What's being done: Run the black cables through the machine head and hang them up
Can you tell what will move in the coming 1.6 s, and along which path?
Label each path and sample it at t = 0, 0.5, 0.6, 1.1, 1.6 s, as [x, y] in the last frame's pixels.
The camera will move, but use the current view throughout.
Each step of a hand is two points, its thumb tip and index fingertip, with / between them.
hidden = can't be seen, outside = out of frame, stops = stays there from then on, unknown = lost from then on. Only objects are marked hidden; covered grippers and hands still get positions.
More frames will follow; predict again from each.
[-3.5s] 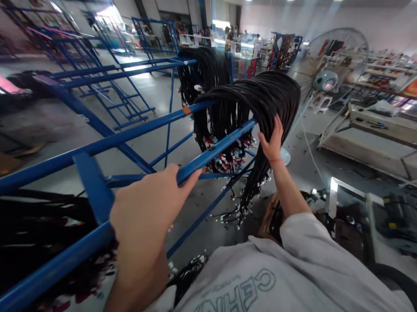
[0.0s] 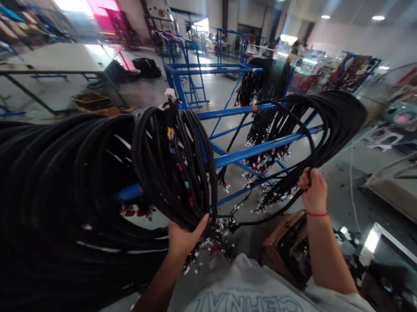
black cable harness with connectors: [312, 160] [290, 205] [292, 213] [352, 268] outside
left hand: [202, 214]/[192, 205] [290, 200]/[293, 204] [288, 184]/[291, 192] [312, 187]/[334, 210] outside
right hand: [312, 169]/[304, 174] [282, 268]/[278, 275] [278, 277]/[275, 283] [302, 303]/outside outside

